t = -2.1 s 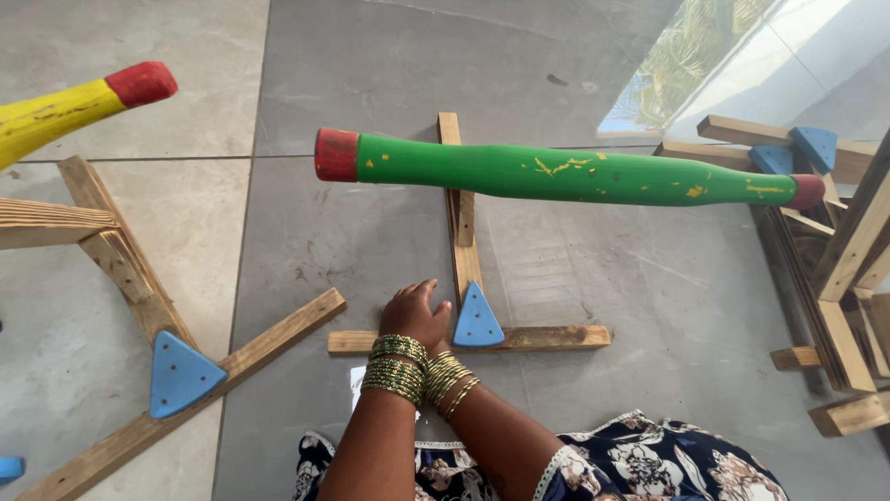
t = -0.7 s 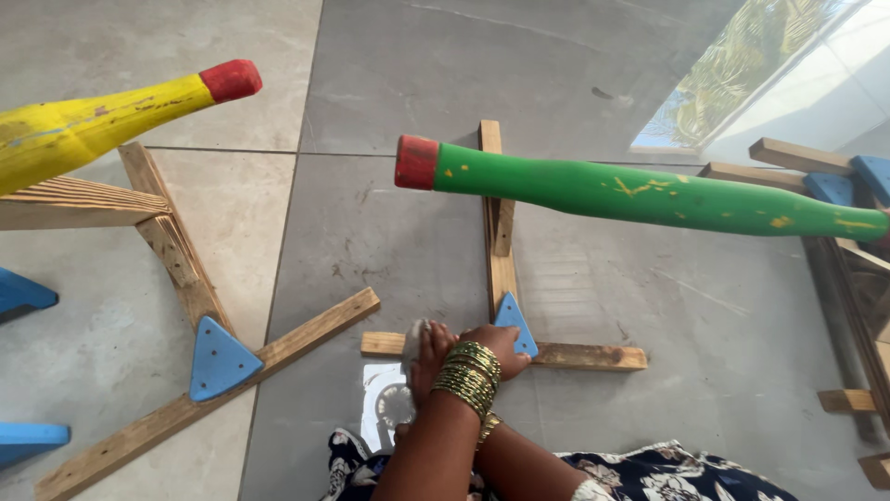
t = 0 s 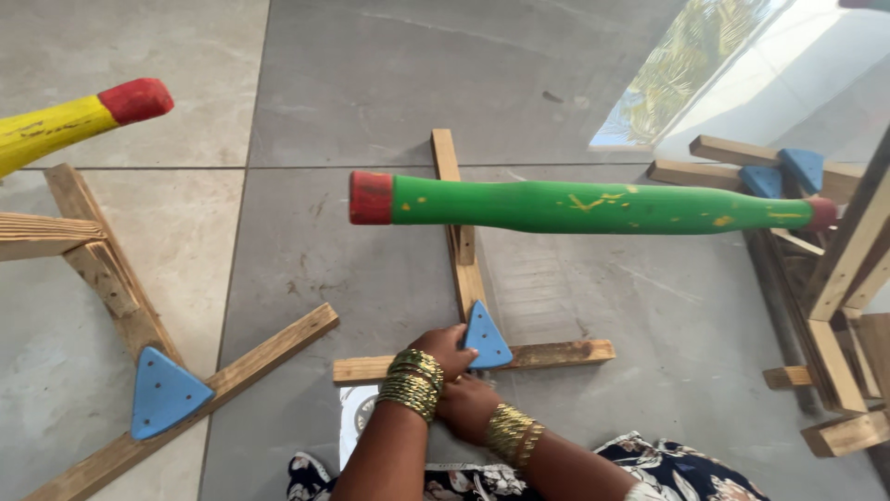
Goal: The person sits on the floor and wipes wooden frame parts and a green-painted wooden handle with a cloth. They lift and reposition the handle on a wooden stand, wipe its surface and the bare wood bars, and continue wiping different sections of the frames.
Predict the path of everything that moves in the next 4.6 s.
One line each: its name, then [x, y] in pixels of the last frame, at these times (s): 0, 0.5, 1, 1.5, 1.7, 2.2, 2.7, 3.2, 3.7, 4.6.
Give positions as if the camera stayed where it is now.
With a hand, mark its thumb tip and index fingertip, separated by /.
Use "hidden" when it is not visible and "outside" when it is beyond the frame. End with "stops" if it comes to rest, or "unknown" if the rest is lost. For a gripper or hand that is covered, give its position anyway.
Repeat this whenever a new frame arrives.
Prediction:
grey wiping cloth: [434, 332] [472, 312] [500, 360] [509, 347] [497, 360] [679, 215] [378, 222] [660, 229] [416, 218] [406, 377]
wooden frame with green red-tipped handle: [584, 207] [546, 212] [525, 205] [500, 205] [481, 234] [539, 238] [532, 237] [552, 237] stops
left hand: [475, 353]/[463, 327] [481, 342]/[457, 339] [464, 365]/[453, 332] [465, 369]/[450, 339] [448, 380]/[438, 354] [352, 277]/[307, 221] [303, 315]/[300, 216] [400, 303]/[298, 230] [389, 315]/[294, 228] [314, 321]/[307, 227]
right hand: [441, 412]/[426, 401] [467, 363]/[461, 319] [501, 340]/[498, 325] [512, 381]/[498, 337] [502, 382]/[487, 358] [636, 277]/[684, 221] [322, 306]/[310, 234] [637, 272]/[686, 202] [390, 293]/[371, 204] [338, 274]/[357, 224]

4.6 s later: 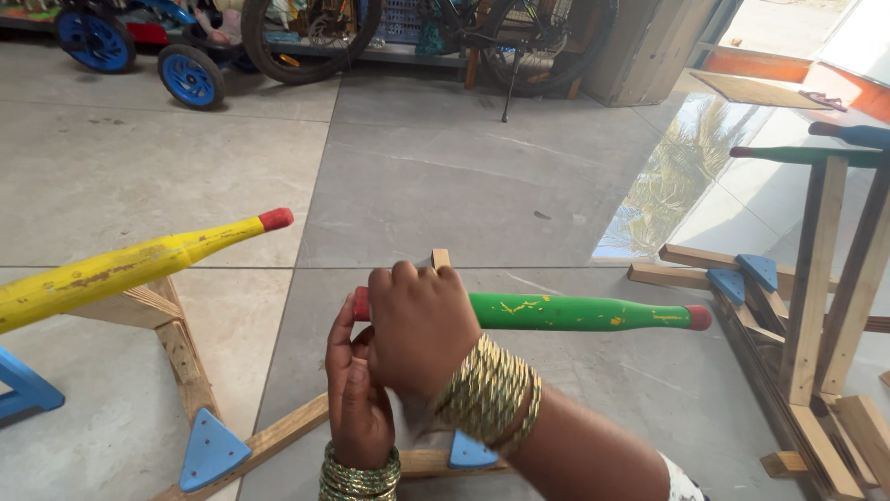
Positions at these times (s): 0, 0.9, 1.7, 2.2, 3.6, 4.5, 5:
grey wiping cloth: [417, 415] [648, 375] [487, 374] [535, 305] [461, 306] [470, 365] hidden
wooden frame with green red-tipped handle: [523, 310] [510, 313] [519, 335] [525, 340] [525, 367] [547, 414] [500, 422]
left hand: [355, 365]/[352, 304] [394, 368]/[341, 302] [494, 380]/[494, 322] [511, 387]/[500, 328] [471, 316]/[456, 295] [478, 376]/[475, 360] [467, 381]/[444, 358]
right hand: [373, 334]/[387, 300] [641, 334]/[625, 306] [480, 365]/[510, 337] [510, 356]/[512, 336] [515, 391]/[499, 374] [488, 399]/[483, 387] [482, 396]/[478, 383]

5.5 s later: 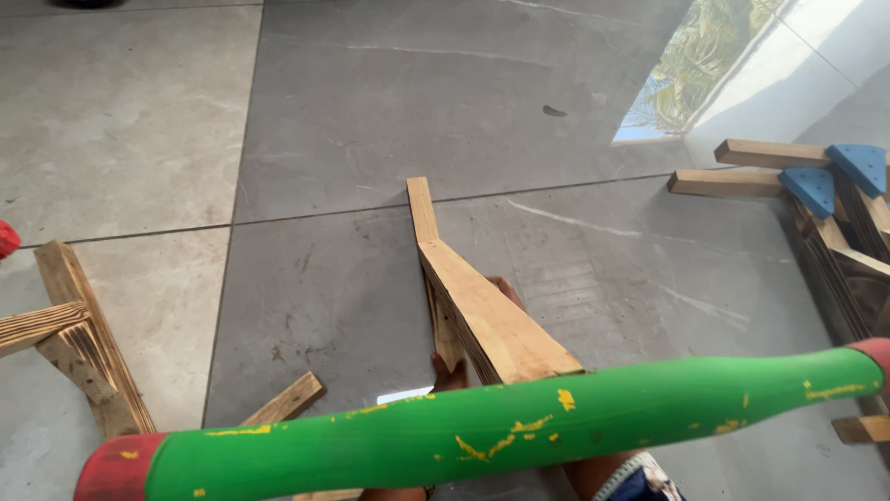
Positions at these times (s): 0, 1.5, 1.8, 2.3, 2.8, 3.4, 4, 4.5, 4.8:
grey wiping cloth: hidden [442, 317] [456, 343] [480, 389] [456, 349] [459, 331] [471, 344] [507, 416] [470, 379]
wooden frame with green red-tipped handle: [508, 424] [567, 347] [554, 320] [536, 283] [544, 277] [571, 280] [542, 294] [507, 286] [498, 291]
left hand: [481, 376]/[464, 343] [481, 426]/[467, 377] [475, 477]/[462, 408] [474, 479]/[447, 413] [474, 490]/[441, 419] [489, 487]/[453, 420] [488, 488]/[452, 424] [485, 486]/[440, 417] [482, 491]/[442, 423]
right hand: [497, 367]/[491, 348] [436, 344]/[436, 328] [432, 354]/[431, 335] [483, 407]/[475, 375] [449, 374]/[442, 352] [448, 354]/[443, 346] [470, 358]/[466, 317] [521, 421]/[496, 398] [491, 399]/[460, 357]

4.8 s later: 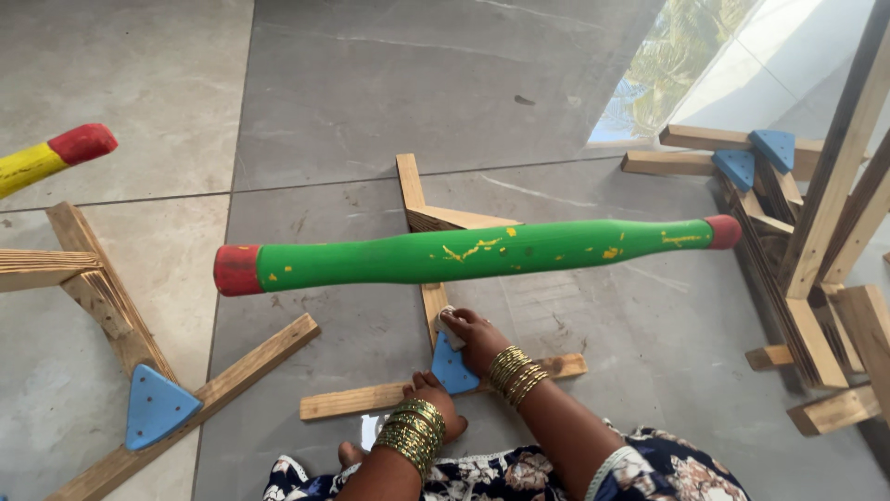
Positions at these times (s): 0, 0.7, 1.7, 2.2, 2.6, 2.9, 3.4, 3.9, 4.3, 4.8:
grey wiping cloth: [451, 327] [436, 326] [450, 341] [506, 359] [542, 342] [485, 348] [524, 337] [471, 335] [474, 341] [449, 357]
wooden frame with green red-tipped handle: [476, 252] [519, 237] [520, 236] [487, 226] [484, 211] [471, 192] [473, 191] [486, 189] [496, 189] [523, 189]
left hand: [461, 424]/[425, 370] [443, 396]/[427, 381] [449, 403]/[432, 374] [458, 394]/[426, 357] [459, 383]/[425, 346] [451, 372]/[419, 335] [449, 379]/[419, 339] [449, 382]/[419, 338] [432, 367]/[424, 346] [410, 315]/[397, 320]
right hand: [469, 345]/[442, 308] [450, 332]/[437, 325] [461, 397]/[441, 361] [492, 386]/[493, 348] [541, 370]/[534, 331] [475, 399]/[480, 347] [522, 360]/[531, 322] [481, 335]/[470, 307] [491, 351]/[475, 327] [410, 402]/[402, 364]

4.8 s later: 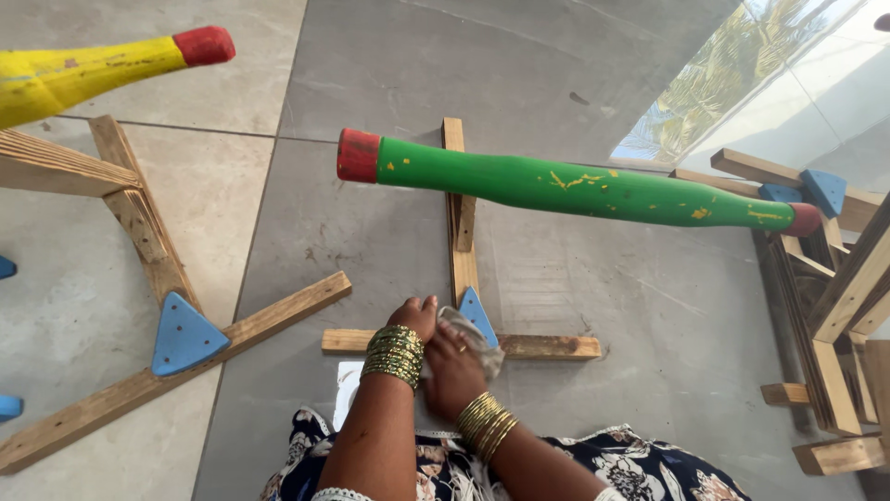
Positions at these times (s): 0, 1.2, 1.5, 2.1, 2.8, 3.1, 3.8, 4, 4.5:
grey wiping cloth: [469, 341] [404, 343] [447, 339] [519, 327] [474, 339] [462, 309] [435, 233] [426, 210] [444, 310]
wooden frame with green red-tipped handle: [573, 188] [649, 212] [620, 209] [556, 207] [470, 286] [505, 320] [566, 300] [573, 315] [586, 293]
left hand: [436, 293]/[419, 296] [517, 380]/[499, 337] [509, 363]/[490, 326] [493, 381]/[469, 317] [468, 392]/[454, 320] [468, 401]/[457, 340] [477, 392]/[463, 320] [478, 393]/[462, 324] [483, 395]/[471, 333]
right hand: [424, 379]/[421, 340] [378, 393]/[367, 357] [477, 394]/[462, 381] [533, 359]/[528, 333] [476, 355]/[471, 332] [502, 306]/[502, 283] [454, 293]/[448, 267] [443, 241]/[443, 217] [453, 317]/[449, 308]

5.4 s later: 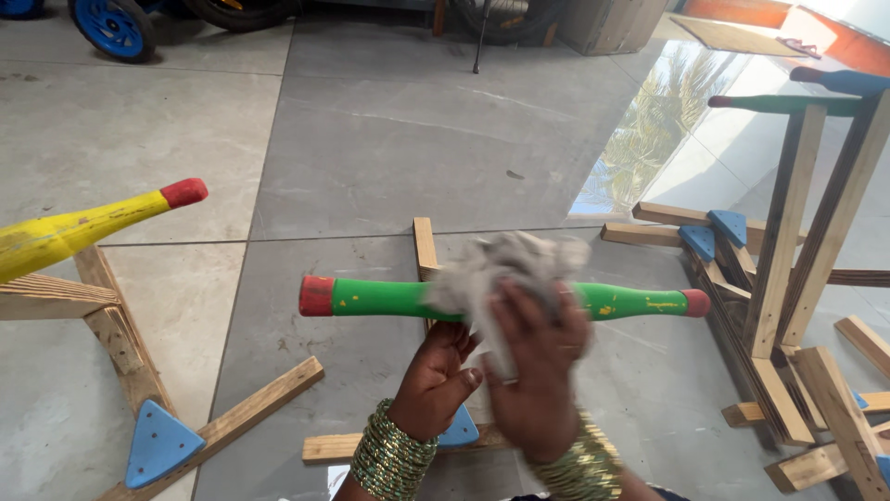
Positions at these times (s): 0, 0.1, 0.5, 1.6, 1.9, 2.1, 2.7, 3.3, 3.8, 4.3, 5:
grey wiping cloth: [503, 278] [406, 274] [398, 276] [680, 342] [536, 328] [521, 333] [504, 302] [491, 278] [491, 283] [489, 270] [476, 277]
wooden frame with green red-tipped handle: [501, 299] [503, 299] [505, 298] [495, 306] [482, 308] [483, 310] [483, 306] [437, 316] [416, 320] [449, 314] [492, 308]
left hand: [477, 362]/[465, 296] [407, 323]/[453, 290] [416, 337]/[451, 293] [483, 390]/[479, 315] [477, 392]/[471, 314] [476, 391]/[472, 317] [477, 390]/[473, 314] [453, 378]/[450, 323] [441, 383]/[439, 326] [449, 373]/[446, 323] [436, 333]/[411, 315]
right hand: [474, 353]/[486, 290] [379, 364]/[385, 293] [407, 369]/[410, 294] [687, 368]/[693, 315] [571, 357]/[555, 318] [521, 354]/[525, 327] [482, 338]/[471, 317] [464, 307]/[453, 308] [457, 347]/[446, 325] [474, 336]/[462, 325] [474, 331]/[469, 320]

